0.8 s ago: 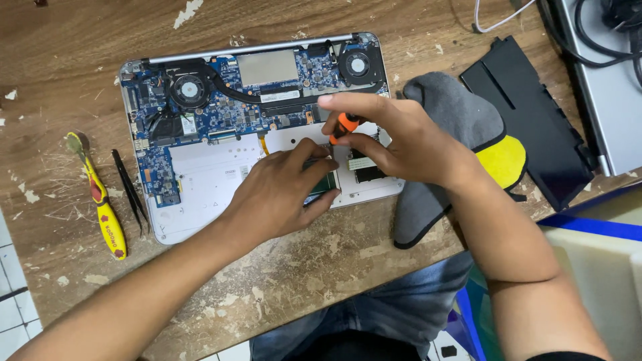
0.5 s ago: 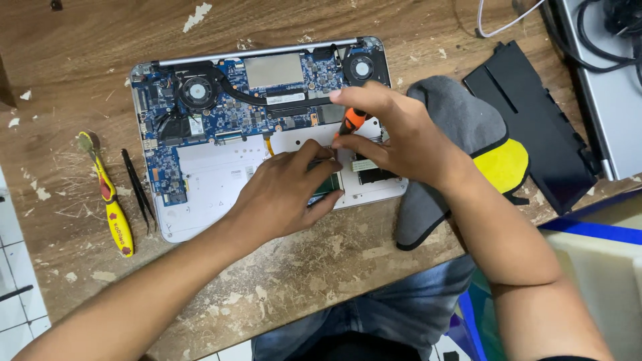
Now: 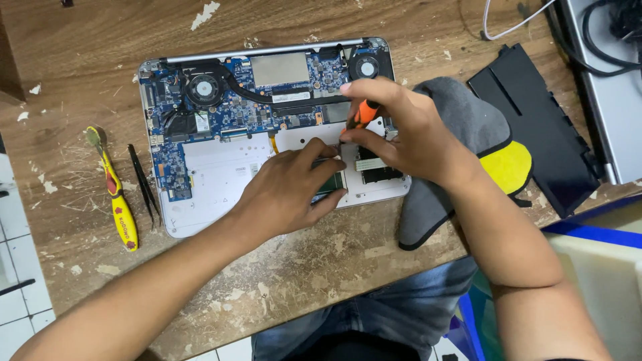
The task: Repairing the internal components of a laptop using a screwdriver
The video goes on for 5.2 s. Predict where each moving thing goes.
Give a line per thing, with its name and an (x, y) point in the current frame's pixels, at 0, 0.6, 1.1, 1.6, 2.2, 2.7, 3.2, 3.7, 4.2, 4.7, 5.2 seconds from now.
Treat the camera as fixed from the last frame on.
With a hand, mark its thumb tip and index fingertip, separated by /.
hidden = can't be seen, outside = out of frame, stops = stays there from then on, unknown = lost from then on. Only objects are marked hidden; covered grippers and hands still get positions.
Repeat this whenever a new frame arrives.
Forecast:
orange and black screwdriver: (361, 115) (359, 125) (365, 119) (361, 124) (364, 122) (360, 128) (362, 127) (365, 121) (360, 127) (351, 128) (357, 116)
left hand: (342, 191)/(339, 168) (343, 190)/(341, 167) (343, 190)/(340, 168) (343, 190)/(340, 168) (343, 190)/(341, 167) (346, 190)/(345, 167) (346, 190)/(344, 168) (346, 188)/(345, 168) (339, 188)/(343, 169) (338, 183)/(339, 165) (342, 176)/(348, 155)
right hand: (344, 133)/(348, 92) (347, 139)/(342, 105) (344, 136)/(346, 97) (351, 136)/(342, 99) (346, 140)/(348, 102) (340, 146)/(342, 108) (343, 150)/(341, 103) (347, 139)/(344, 95) (344, 142)/(341, 101) (334, 143)/(327, 101) (344, 135)/(349, 84)

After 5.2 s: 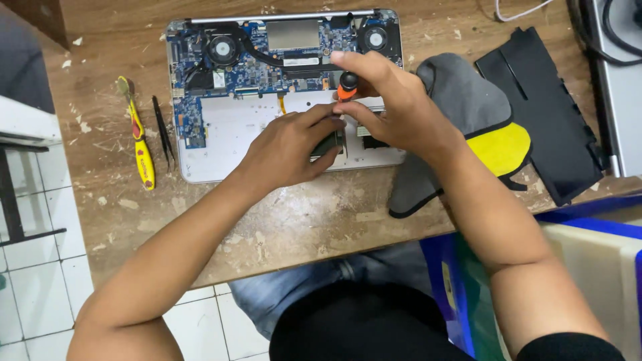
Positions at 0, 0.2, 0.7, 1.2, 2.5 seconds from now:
orange and black screwdriver: (346, 89) (347, 95) (347, 102) (352, 106) (347, 99)
left hand: (336, 147)/(342, 128) (340, 144)/(342, 126) (343, 127)/(339, 101) (344, 135)/(346, 97) (326, 126)/(337, 100)
right hand: (337, 108)/(336, 60) (341, 105)/(327, 76) (339, 115)/(324, 76) (346, 124)/(339, 82) (343, 121)/(346, 79)

